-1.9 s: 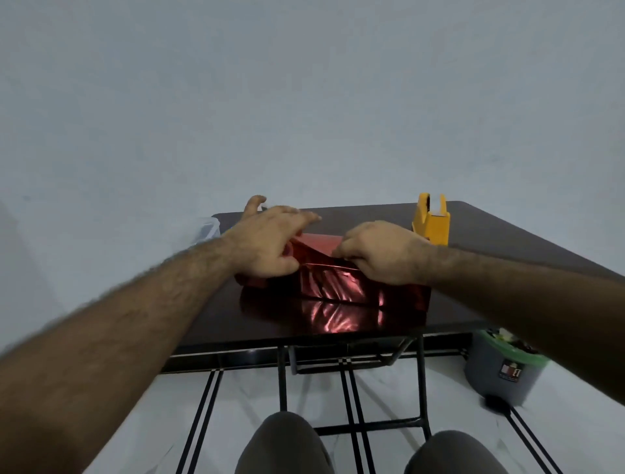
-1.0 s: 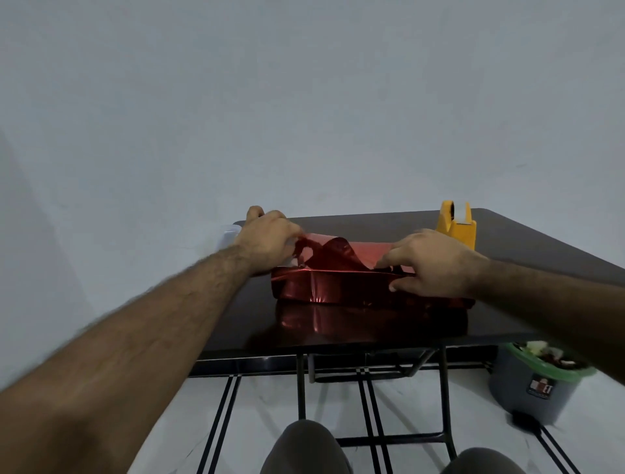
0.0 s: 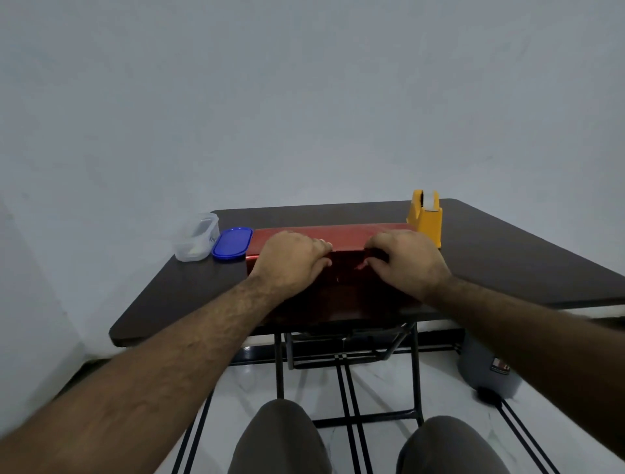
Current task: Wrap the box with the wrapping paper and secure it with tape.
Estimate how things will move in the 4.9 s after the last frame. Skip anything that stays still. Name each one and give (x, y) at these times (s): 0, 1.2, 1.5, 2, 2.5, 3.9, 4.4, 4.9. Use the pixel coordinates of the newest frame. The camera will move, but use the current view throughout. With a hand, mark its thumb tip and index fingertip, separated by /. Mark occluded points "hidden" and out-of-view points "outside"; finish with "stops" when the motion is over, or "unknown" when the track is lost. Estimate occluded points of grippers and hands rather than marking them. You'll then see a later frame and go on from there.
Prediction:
box in shiny red wrapping paper: (337, 249) (332, 244) (332, 243) (333, 244) (331, 245) (323, 246) stops
left hand: (330, 256)/(329, 238) (319, 263)/(311, 239) (321, 251)/(316, 237) (331, 254)/(326, 229) (326, 255)/(328, 240) stops
right hand: (366, 256)/(365, 244) (359, 259)/(360, 236) (362, 260)/(365, 238) (362, 262)/(364, 239) (371, 231)/(380, 224) (440, 216)/(442, 210) (428, 222)/(431, 227) (429, 226)/(435, 233)

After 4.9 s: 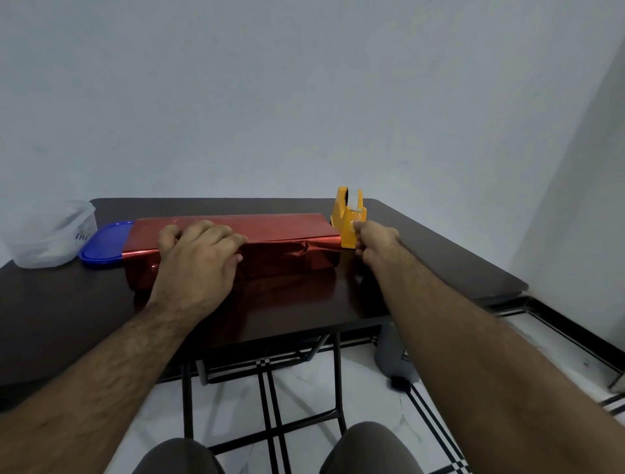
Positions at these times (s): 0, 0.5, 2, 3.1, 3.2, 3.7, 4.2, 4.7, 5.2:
piece of clear tape: (356, 220) (348, 214) (244, 239) (246, 241) (246, 241) (238, 239) (240, 239) hidden hidden
left hand: (232, 256)/(237, 241) (233, 258)/(238, 241) (230, 255)/(234, 245) (230, 256)/(231, 240) (230, 256)/(231, 239) (223, 255)/(230, 240) (227, 255)/(231, 238) (248, 260)/(242, 235) (319, 231)/(314, 219)
right hand: (353, 224)/(359, 232) (345, 218)/(344, 219) (243, 248)/(246, 248) (242, 251)/(252, 272) (241, 257)/(254, 272) (243, 245)/(244, 237) (240, 257)/(251, 231) (288, 254)/(301, 233) (375, 200)/(376, 203)

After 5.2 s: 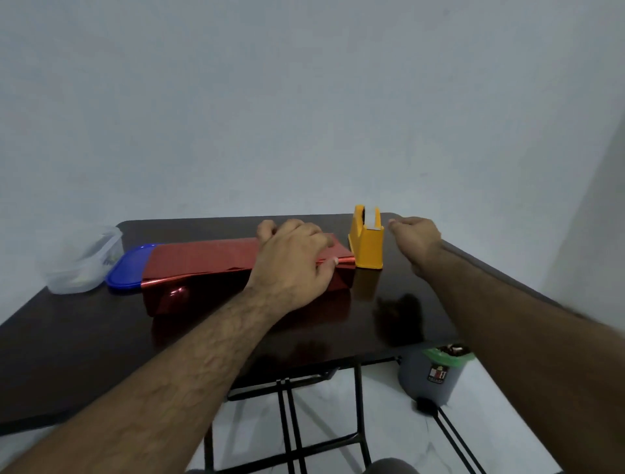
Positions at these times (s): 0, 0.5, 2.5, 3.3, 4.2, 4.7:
box in shiny red wrapping paper: (250, 272) (251, 258) (251, 258) (251, 258) (259, 267) (258, 267)
piece of clear tape: hidden hidden (374, 240) (341, 212) (290, 222) (265, 229)
left hand: (334, 257)/(329, 244) (371, 237)/(356, 229) (341, 230)/(354, 228) (327, 207)/(329, 209) (272, 225)/(279, 230) (251, 232)/(255, 238)
right hand: (392, 220)/(394, 223) (376, 230)/(388, 227) (368, 257)/(382, 258) (340, 208)/(343, 212) (336, 261)/(322, 238) (327, 275)/(318, 261)

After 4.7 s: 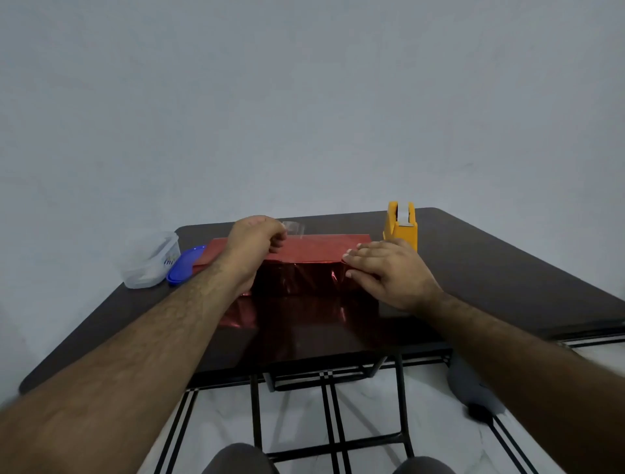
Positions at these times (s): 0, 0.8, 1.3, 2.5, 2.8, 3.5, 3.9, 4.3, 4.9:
piece of clear tape: (293, 229) (321, 251) (320, 260) (319, 262) (323, 261) (318, 260) (318, 260) (311, 258) hidden
left hand: (281, 232)/(285, 237) (312, 252)/(308, 253) (309, 262)/(307, 259) (309, 266)/(309, 261) (318, 257)/(309, 260) (301, 260)/(301, 255) (316, 271)/(320, 252) (304, 265)/(310, 257) (292, 273)/(296, 257)
right hand: (354, 271)/(346, 258) (350, 273)/(345, 257) (352, 277)/(346, 259) (356, 281)/(345, 259) (354, 282)/(344, 259) (354, 282)/(343, 259) (349, 278)/(346, 248) (318, 263)/(317, 260) (317, 264)/(323, 259)

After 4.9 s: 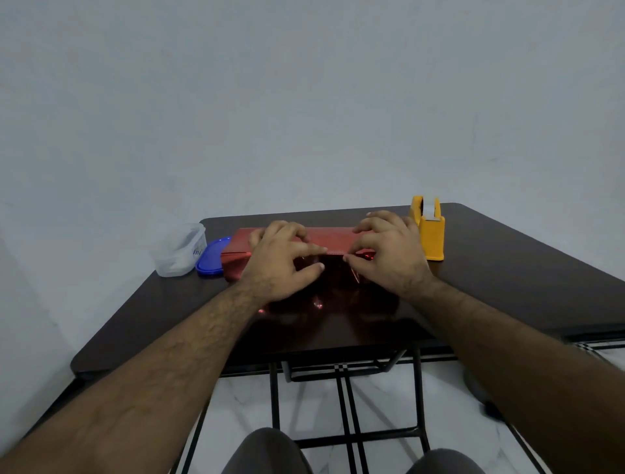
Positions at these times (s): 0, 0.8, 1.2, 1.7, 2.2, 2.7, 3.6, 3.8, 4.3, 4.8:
box in shiny red wrapping paper: (312, 254) (320, 243) (320, 243) (320, 243) (320, 243) (320, 243) (320, 243) (302, 254) (298, 255) (295, 254)
piece of clear tape: hidden hidden (435, 215) (436, 221) (435, 225) (387, 211) (309, 203) (296, 222) (287, 236) (288, 233)
left hand: (322, 265)/(325, 250) (427, 213)/(420, 220) (427, 219)/(426, 215) (427, 226)/(428, 222) (436, 227)/(425, 223) (379, 211)/(379, 215) (256, 217)/(253, 218) (260, 257)/(267, 243) (257, 258)/(263, 246) (261, 260)/(261, 251)
right hand: (346, 257)/(351, 253) (434, 234)/(441, 222) (434, 232)/(442, 221) (436, 234)/(444, 220) (453, 229)/(455, 213) (386, 217)/(392, 216) (318, 205)/(319, 206) (305, 224)/(310, 227) (294, 239)/(296, 242) (292, 229)/(297, 233)

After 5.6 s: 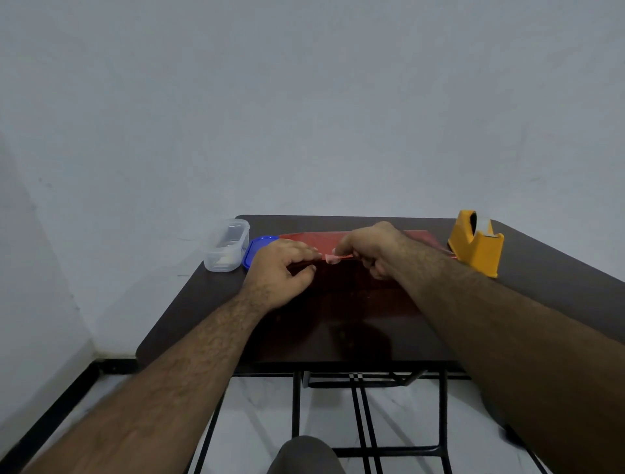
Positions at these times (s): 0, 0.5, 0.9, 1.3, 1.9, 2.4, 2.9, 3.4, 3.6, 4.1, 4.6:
piece of clear tape: (332, 258) (329, 257) (331, 258) (333, 259) (328, 258) (317, 256) (310, 257) hidden hidden hidden hidden
left hand: (310, 268)/(318, 253) (306, 269)/(317, 253) (304, 272)/(318, 254) (307, 269)/(316, 252) (320, 259)/(322, 245) (303, 258)/(310, 249) (298, 258)/(307, 249) (313, 260)/(318, 254) (318, 263)/(321, 252) (330, 257)/(332, 248) (329, 263)/(331, 244)
right hand: (336, 256)/(347, 252) (333, 256)/(356, 254) (329, 252)/(369, 250) (356, 244)/(359, 238) (331, 262)/(329, 258) (326, 259)/(327, 258) (315, 267)/(315, 252) (329, 261)/(331, 255) (332, 264)/(338, 253) (348, 263)/(352, 240) (354, 288)/(360, 239)

